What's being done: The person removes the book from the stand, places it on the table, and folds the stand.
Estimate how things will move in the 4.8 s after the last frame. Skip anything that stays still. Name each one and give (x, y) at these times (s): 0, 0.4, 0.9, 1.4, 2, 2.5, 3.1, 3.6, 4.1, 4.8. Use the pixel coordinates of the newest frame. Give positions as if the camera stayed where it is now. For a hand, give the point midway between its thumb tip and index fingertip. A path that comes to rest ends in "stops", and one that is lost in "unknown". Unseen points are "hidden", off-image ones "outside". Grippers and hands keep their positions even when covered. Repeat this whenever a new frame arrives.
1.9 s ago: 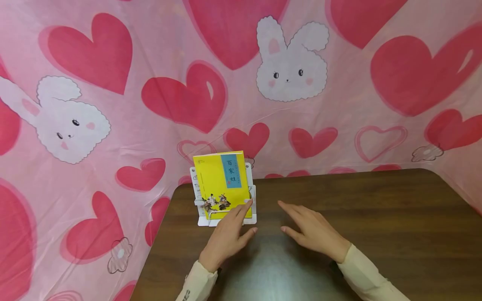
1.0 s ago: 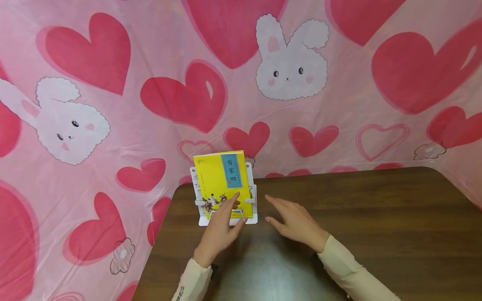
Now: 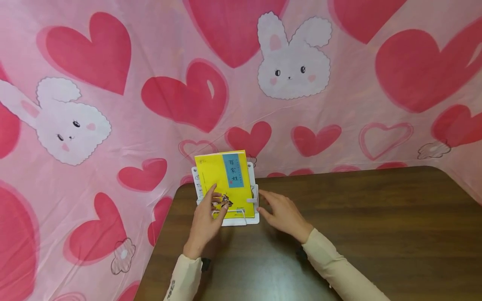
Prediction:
yellow book: (225, 185) (225, 185) (225, 185) (225, 185) (225, 185) (225, 185) (225, 187) (224, 183) (225, 178) (223, 175)
left hand: (222, 196) (210, 195) (205, 194) (203, 194) (205, 196) (203, 196) (202, 196) (202, 193) (202, 188) (198, 184)
right hand: (257, 202) (254, 200) (250, 195) (250, 192) (249, 192) (249, 192) (248, 193) (249, 191) (251, 187) (250, 183)

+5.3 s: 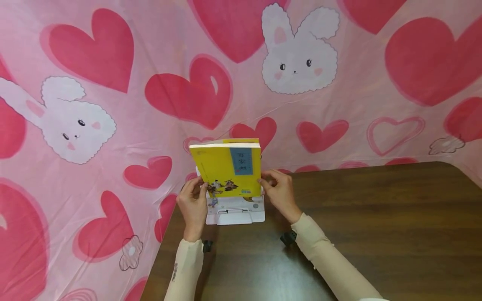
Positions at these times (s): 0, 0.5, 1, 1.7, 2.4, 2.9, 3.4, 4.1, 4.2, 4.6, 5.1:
yellow book: (230, 171) (238, 171) (246, 172) (261, 177) (273, 181) (282, 186) (293, 193) (306, 198) (308, 199) (311, 202) (315, 206)
left hand: (204, 180) (210, 182) (217, 183) (232, 190) (244, 193) (254, 197) (266, 204) (278, 208) (280, 208) (284, 211) (287, 215)
right hand: (258, 177) (266, 178) (275, 181) (291, 187) (304, 191) (314, 194) (324, 200) (336, 206) (338, 207) (342, 209) (345, 212)

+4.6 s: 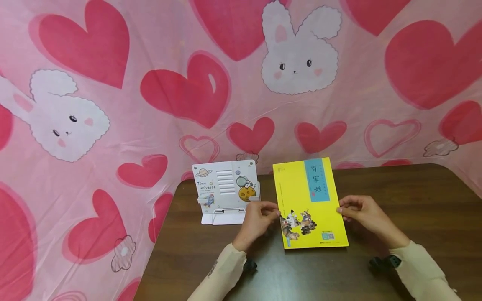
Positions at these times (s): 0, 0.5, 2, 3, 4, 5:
yellow book: (309, 203) (312, 207) (323, 217) stops
left hand: (281, 212) (284, 216) (295, 226) (294, 227) (294, 219) (292, 210)
right hand: (339, 210) (341, 213) (351, 222) (351, 223) (352, 217) (339, 205)

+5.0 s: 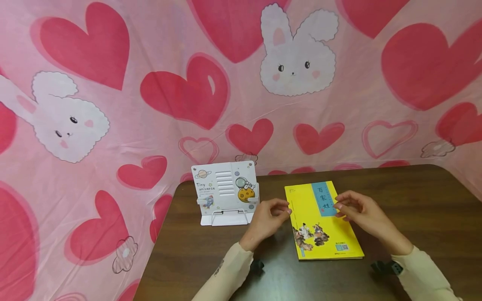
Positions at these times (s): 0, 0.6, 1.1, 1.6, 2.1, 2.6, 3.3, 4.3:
left hand: (291, 210) (276, 208) (254, 205) (236, 204) (217, 198) (201, 194) (191, 193) (197, 197)
right hand: (337, 205) (326, 202) (314, 200) (300, 196) (286, 193) (275, 190) (264, 187) (258, 189)

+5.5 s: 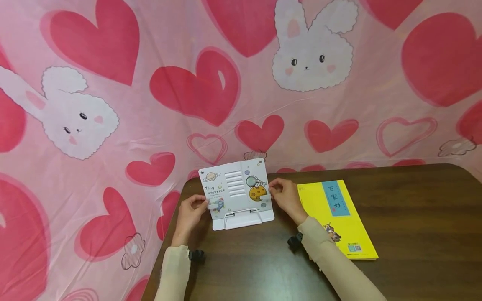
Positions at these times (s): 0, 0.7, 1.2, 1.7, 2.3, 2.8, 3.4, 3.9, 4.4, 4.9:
white folding book stand: (236, 193) (237, 196) (237, 197) (237, 198) (243, 200) (251, 203) (256, 203) stops
left hand: (207, 201) (207, 209) (207, 211) (214, 218) (232, 222) (252, 223) (264, 228) (252, 223) (247, 211) (249, 212)
right hand: (269, 188) (270, 187) (267, 187) (265, 185) (260, 188) (257, 189) (257, 189) (257, 193) (256, 206) (255, 219)

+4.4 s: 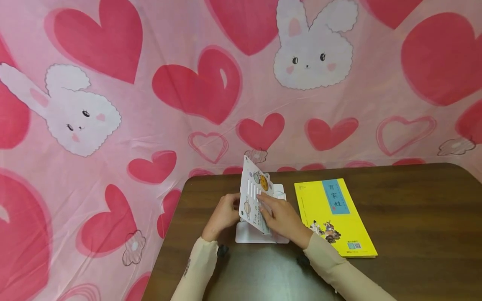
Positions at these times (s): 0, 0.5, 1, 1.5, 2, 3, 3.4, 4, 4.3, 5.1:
white folding book stand: (257, 201) (257, 202) (257, 202) (257, 202) (256, 202) (262, 200) (267, 200) stops
right hand: (257, 204) (256, 217) (252, 224) (251, 226) (252, 225) (261, 224) (269, 222) stops

